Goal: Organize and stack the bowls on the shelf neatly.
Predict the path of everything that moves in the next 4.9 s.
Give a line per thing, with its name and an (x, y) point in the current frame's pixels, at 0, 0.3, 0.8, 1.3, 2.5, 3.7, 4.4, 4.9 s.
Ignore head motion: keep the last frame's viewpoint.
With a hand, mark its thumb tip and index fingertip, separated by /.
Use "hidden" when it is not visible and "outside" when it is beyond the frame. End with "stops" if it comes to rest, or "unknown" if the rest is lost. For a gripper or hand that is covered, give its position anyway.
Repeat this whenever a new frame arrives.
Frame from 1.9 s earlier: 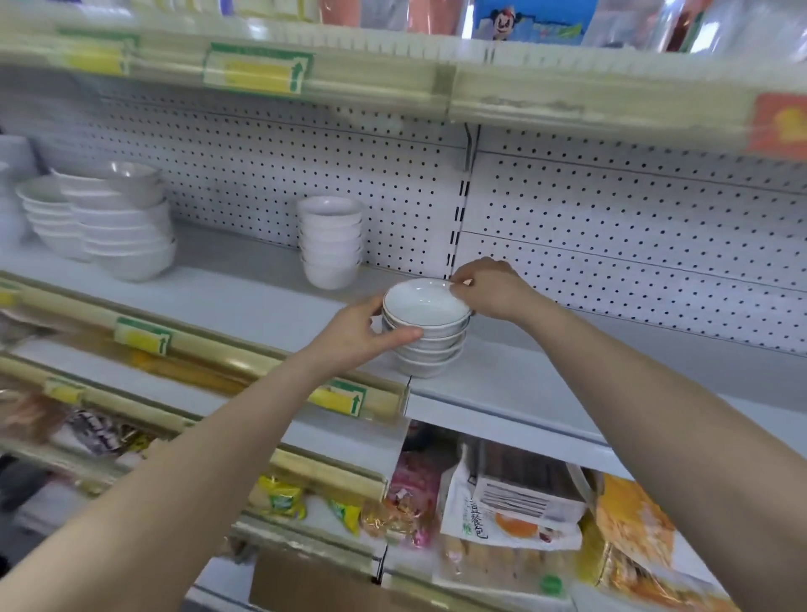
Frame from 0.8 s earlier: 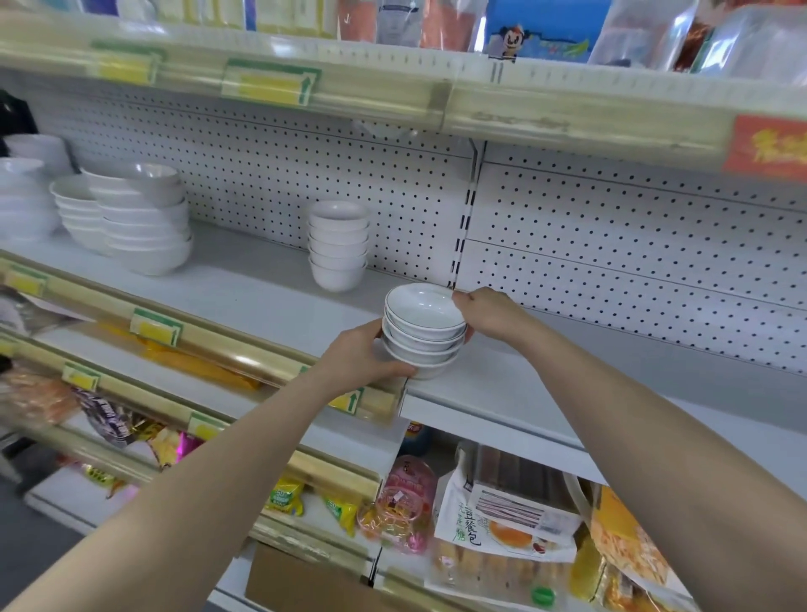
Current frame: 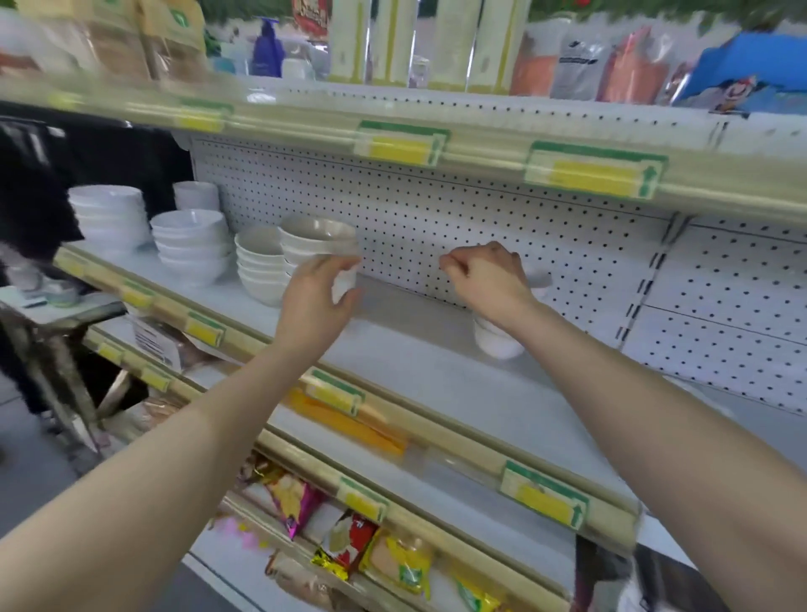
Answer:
stack of shallow white dishes: (632, 415) (616, 407) stops
tall stack of cream and white bowls: (320, 252) (320, 252) (323, 271) (321, 270) (320, 271) (310, 268) (279, 264) (279, 264)
left hand: (354, 290)/(355, 261) (307, 276)/(269, 237) (322, 275)/(302, 255) (320, 253)/(287, 227) (316, 296)/(300, 275) (305, 247)/(290, 238) (232, 264)/(227, 241) (265, 282)/(265, 285)
right hand: (451, 256)/(463, 285) (378, 239)/(383, 267) (361, 229)/(358, 260) (363, 231)/(365, 241) (362, 261)/(362, 273) (363, 231)/(362, 249) (263, 217)/(277, 224) (342, 216)/(354, 222)

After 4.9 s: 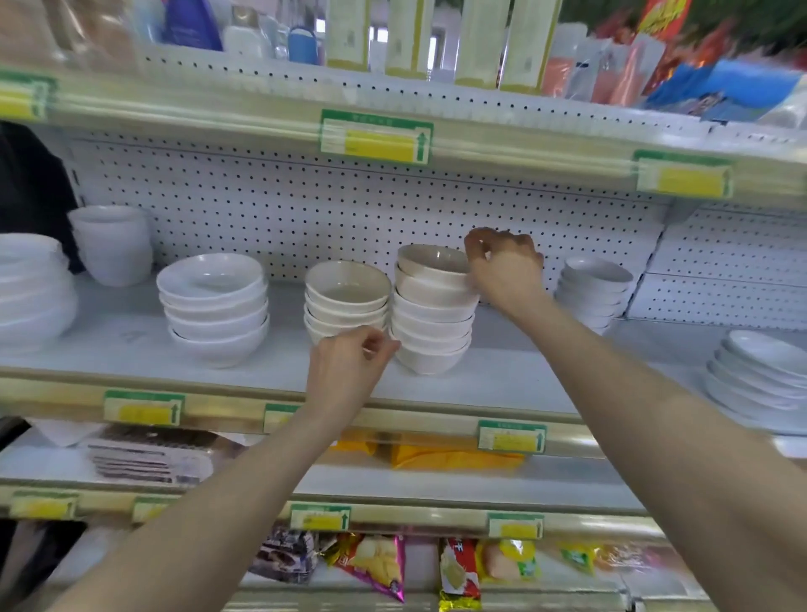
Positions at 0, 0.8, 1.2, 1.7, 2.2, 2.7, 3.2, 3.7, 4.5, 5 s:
tall stack of cream and white bowls: (434, 309) (466, 300) (473, 295) (481, 291) stops
stack of four white bowls: (214, 309) (214, 309) (214, 309) (214, 309) (214, 309) (214, 309) (214, 309) (216, 307) (210, 305) (186, 296)
left hand: (395, 338)/(379, 341) (461, 343)/(430, 350) (459, 338)/(439, 342) (350, 320)/(325, 276) (352, 334)/(329, 294) (353, 331)/(329, 293) (271, 341)/(261, 352) (220, 349)/(195, 307) (212, 330)/(195, 296) (61, 292)/(27, 255)
right hand: (476, 242)/(469, 246) (507, 249)/(498, 261) (516, 247)/(508, 263) (388, 254)/(383, 241) (382, 269)/(389, 284) (392, 272)/(395, 282) (329, 227)/(320, 231) (256, 260)/(271, 277) (275, 275)/(271, 280) (168, 212)/(162, 223)

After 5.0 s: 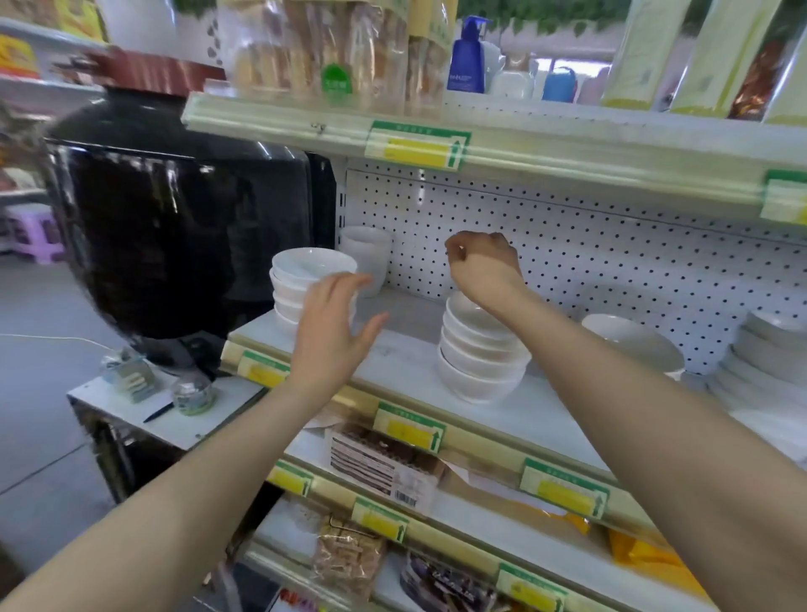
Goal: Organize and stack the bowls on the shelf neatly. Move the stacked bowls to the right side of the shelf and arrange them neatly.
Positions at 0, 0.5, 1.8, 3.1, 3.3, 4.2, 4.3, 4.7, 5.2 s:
stack of four white and ivory bowls: (306, 283) (322, 296) (326, 297) (560, 340) (672, 394) outside outside outside outside
left hand: (383, 312)/(364, 276) (322, 321)/(291, 268) (308, 346)/(304, 301) (545, 436)/(509, 345) (667, 506)/(623, 402) outside outside outside unknown
right hand: (463, 248)/(448, 255) (349, 253)/(353, 272) (348, 249)/(355, 265) (663, 281)/(607, 336) outside/(758, 384) outside outside unknown

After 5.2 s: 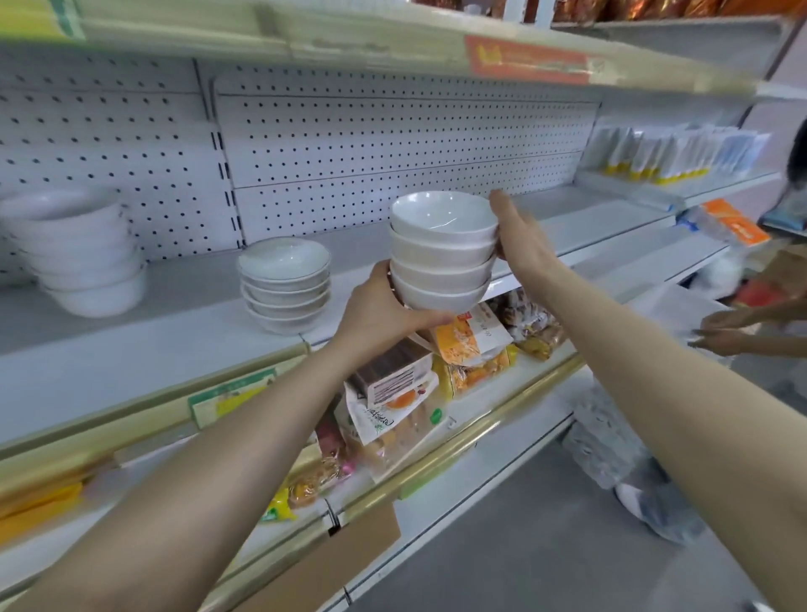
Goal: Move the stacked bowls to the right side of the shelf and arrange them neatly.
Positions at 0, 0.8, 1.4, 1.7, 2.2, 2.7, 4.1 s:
stack of four white and ivory bowls: (441, 251) (525, 199) (550, 178) (570, 174) (598, 172) (609, 166) (612, 163)
left hand: (455, 315)/(415, 261) (517, 248)/(478, 222) (538, 221)/(500, 206) (554, 215)/(520, 198) (582, 207)/(551, 195) (588, 202)/(567, 189) (509, 190)/(490, 166)
right hand: (493, 189)/(472, 217) (530, 167)/(514, 192) (542, 154)/(521, 169) (569, 151)/(541, 166) (585, 153)/(560, 169) (592, 151)/(570, 167) (525, 164)/(507, 151)

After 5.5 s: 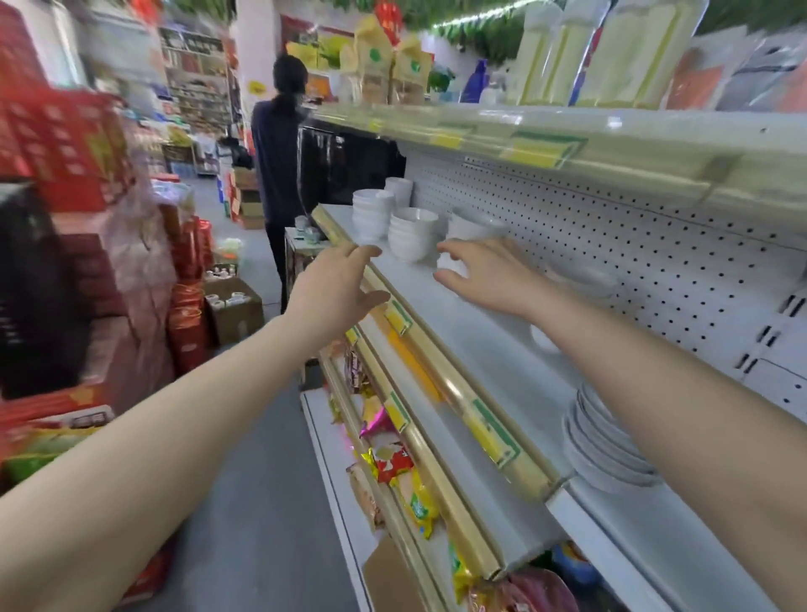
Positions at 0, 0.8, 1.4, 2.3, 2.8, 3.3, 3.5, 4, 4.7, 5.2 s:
stack of four white bowls: (372, 213) (372, 213) (372, 213) (371, 209) (353, 198) (367, 213) (384, 233) (449, 346) outside hidden
left hand: (388, 294)/(374, 249) (315, 231)/(312, 207) (354, 224)/(351, 208) (355, 225)/(372, 214) (336, 218)/(356, 204) (346, 238)/(373, 217) (357, 261)/(393, 241) (400, 390)/(418, 351) outside unknown
right hand: (437, 268)/(437, 246) (352, 206)/(362, 196) (370, 183)/(384, 179) (385, 192)/(393, 201) (369, 182)/(369, 194) (382, 187)/(396, 206) (405, 206)/(421, 226) (497, 336)/(517, 383) outside unknown

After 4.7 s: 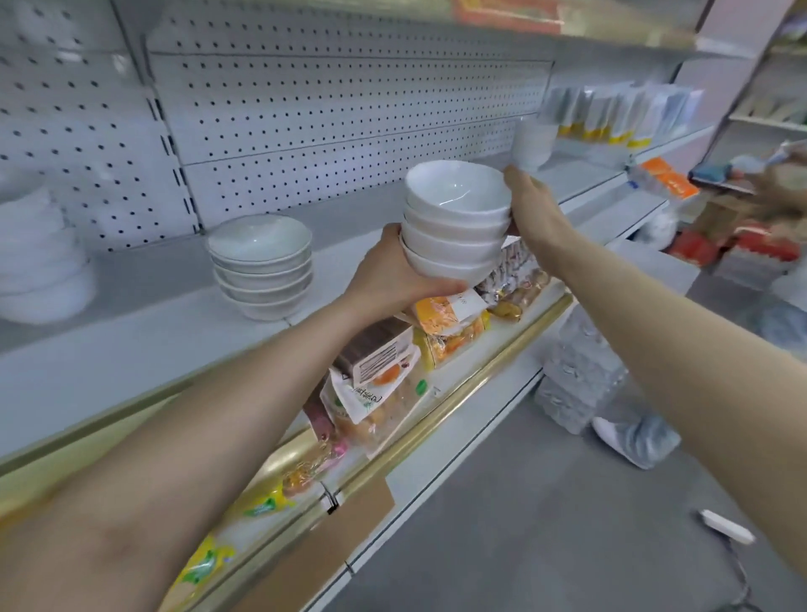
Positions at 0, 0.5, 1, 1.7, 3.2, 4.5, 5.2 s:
stack of four white bowls: (455, 222) (520, 194) (519, 161) (530, 154) (508, 147) hidden hidden
left hand: (468, 287)/(431, 236) (530, 242)/(509, 212) (531, 199)/(505, 171) (544, 182)/(521, 167) (504, 173)/(476, 156) (498, 315)/(471, 273) outside
right hand: (506, 173)/(484, 199) (554, 152)/(527, 173) (545, 134)/(528, 149) (545, 125)/(527, 137) (527, 117)/(514, 119) (480, 249)/(432, 230) outside

